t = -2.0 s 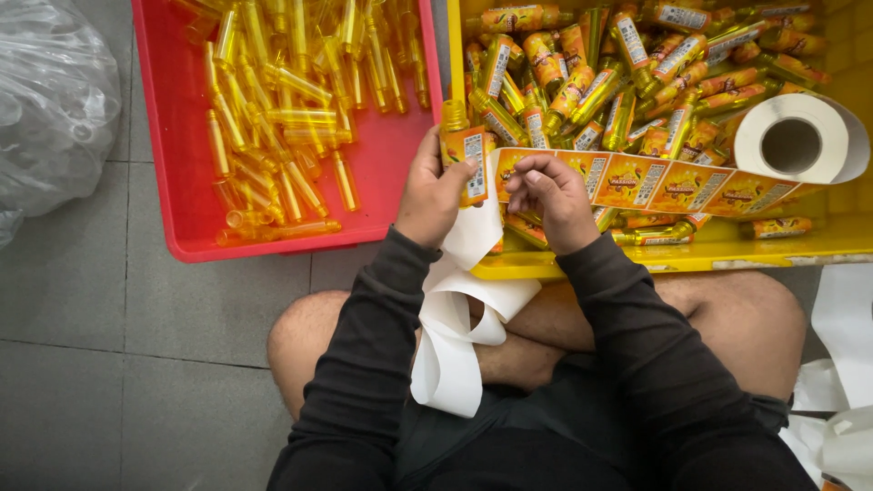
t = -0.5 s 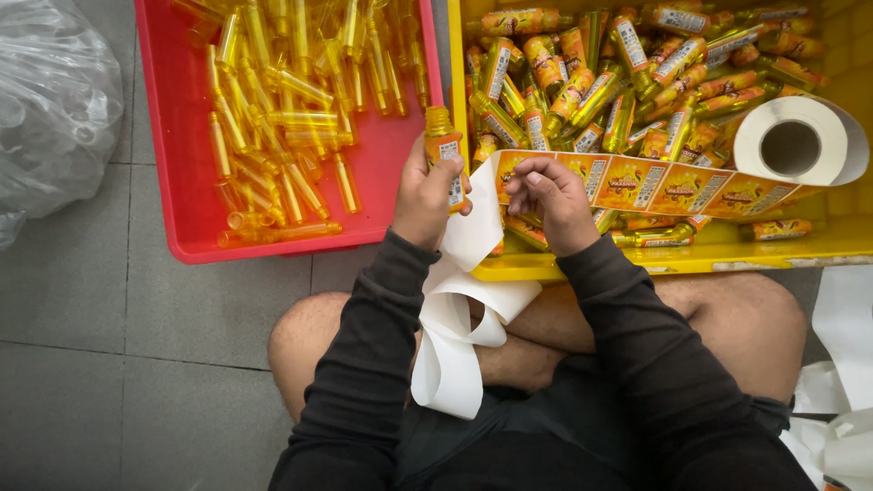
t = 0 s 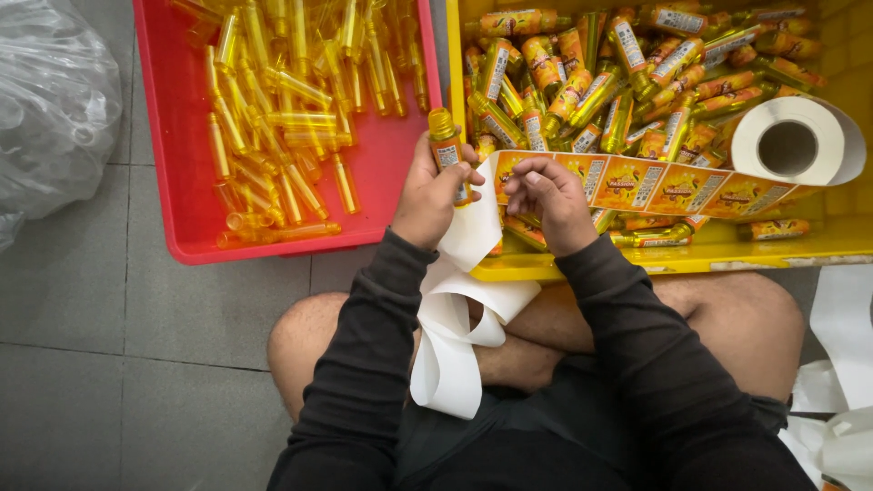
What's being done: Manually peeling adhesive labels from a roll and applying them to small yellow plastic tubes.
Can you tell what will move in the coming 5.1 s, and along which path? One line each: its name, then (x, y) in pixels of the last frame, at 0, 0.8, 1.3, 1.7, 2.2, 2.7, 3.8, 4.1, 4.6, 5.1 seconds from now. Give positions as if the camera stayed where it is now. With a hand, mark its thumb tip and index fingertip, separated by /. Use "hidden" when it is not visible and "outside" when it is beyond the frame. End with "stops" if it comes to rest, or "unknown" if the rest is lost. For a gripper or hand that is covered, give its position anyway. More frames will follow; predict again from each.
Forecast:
yellow tube with orange label: (450, 158) (460, 159) (465, 162) (486, 161) (496, 171) (672, 100) hidden hidden hidden hidden
roll of orange labels: (788, 145) (788, 145) (788, 145) (788, 145) (788, 145) (788, 145) (788, 145) (788, 145) (802, 129) (814, 125)
label strip with white backing: (525, 179) (526, 179) (526, 179) (528, 176) (534, 171) (509, 175) (553, 249) (566, 263) (580, 264) (580, 267)
left hand: (462, 168)/(457, 131) (491, 199)/(449, 123) (488, 200)/(463, 119) (493, 172)/(475, 130) (526, 200)/(482, 130) (488, 193)/(463, 142) (522, 255)/(534, 229) (523, 277)/(535, 254) (537, 279)/(548, 265) (534, 275)/(543, 260)
right hand: (532, 174)/(518, 166) (533, 172)/(519, 166) (530, 174)/(517, 168) (517, 181)/(508, 165) (504, 193)/(494, 189) (542, 147)/(548, 131) (584, 222)/(575, 217) (750, 120)/(768, 100) (752, 169)/(771, 153) (754, 153)/(795, 151)

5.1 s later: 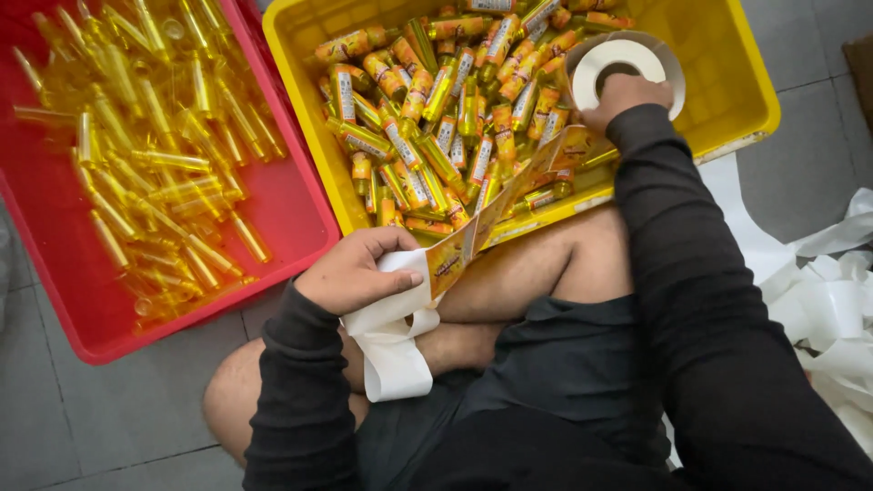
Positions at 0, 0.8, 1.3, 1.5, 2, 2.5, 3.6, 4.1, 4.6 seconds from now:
roll of orange labels: (619, 79) (631, 76) (635, 73) (636, 77) (630, 82) (625, 97) (618, 99) stops
label strip with white backing: (447, 259) (434, 251) (399, 245) (389, 248) (370, 260) (364, 261) (330, 267) (384, 251) (394, 256)
left hand: (409, 280)/(415, 264) (401, 277)/(406, 261) (363, 267)/(370, 249) (352, 271)/(358, 249) (332, 286)/(338, 265) (325, 285)/(332, 261) (235, 288)/(236, 250) (340, 272)/(341, 253) (383, 267)/(390, 248)
right hand: (585, 115)/(617, 104) (604, 125)/(625, 88) (600, 107)/(634, 46) (599, 77)/(632, 41) (596, 119)/(615, 73) (556, 108)/(572, 84) (488, 179)/(467, 154) (448, 206)/(448, 178) (396, 261)/(397, 244)

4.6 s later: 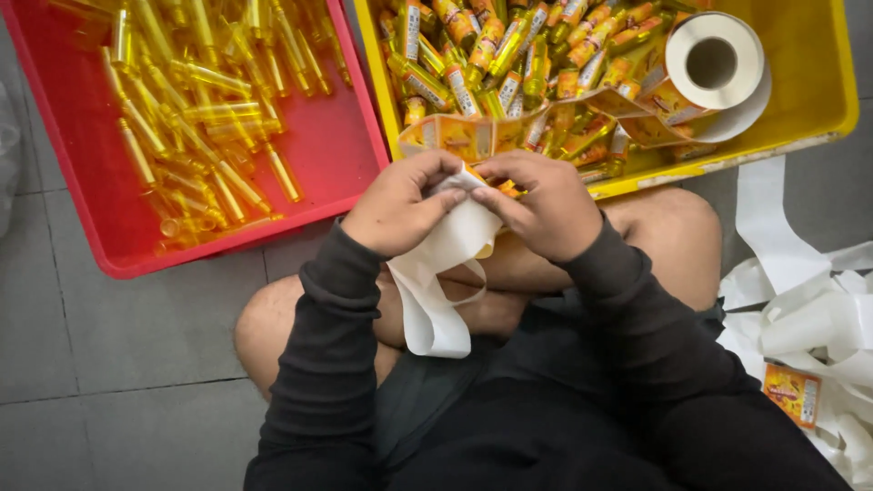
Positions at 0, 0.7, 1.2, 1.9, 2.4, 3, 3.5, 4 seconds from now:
label strip with white backing: (464, 191) (443, 165) (357, 186) stops
single orange label: hidden (580, 83) (330, 129) (234, 79) (427, 49) (530, 51) (521, 53) (494, 67)
bare yellow plastic tube: hidden hidden hidden hidden hidden hidden (74, 89) (384, 125)
left hand: (456, 199)/(466, 180) (390, 203)/(403, 154) (308, 153)/(255, 88) (228, 127)/(153, 78) (192, 127)/(163, 89) (255, 176)/(238, 167) (121, 99)/(104, 132) (422, 150)/(391, 112)
right hand: (477, 192)/(480, 175) (625, 84)/(613, 79) (388, 149)/(384, 70) (260, 119)/(249, 95) (429, 76)/(441, 102) (529, 67)/(536, 54) (512, 72)/(519, 59) (489, 80)/(491, 73)

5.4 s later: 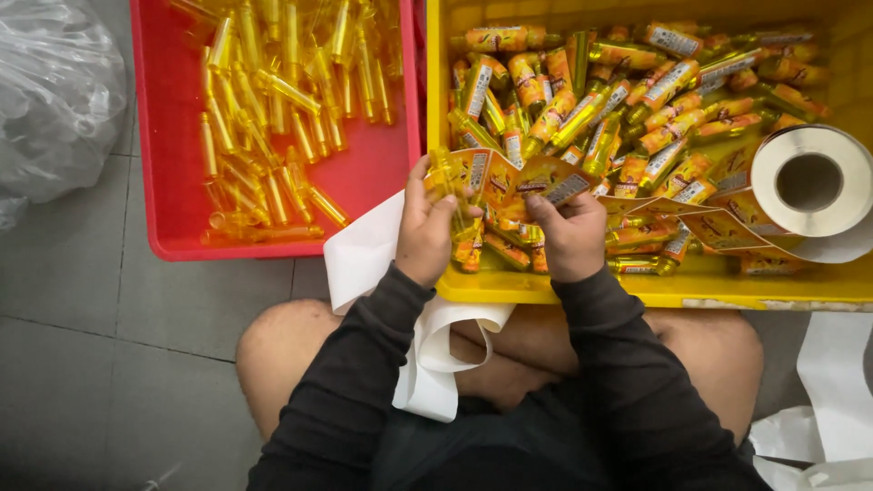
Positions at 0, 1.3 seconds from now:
single orange label: (552, 181) (489, 217)
right hand: (528, 198)/(533, 206) (486, 215)/(491, 233)

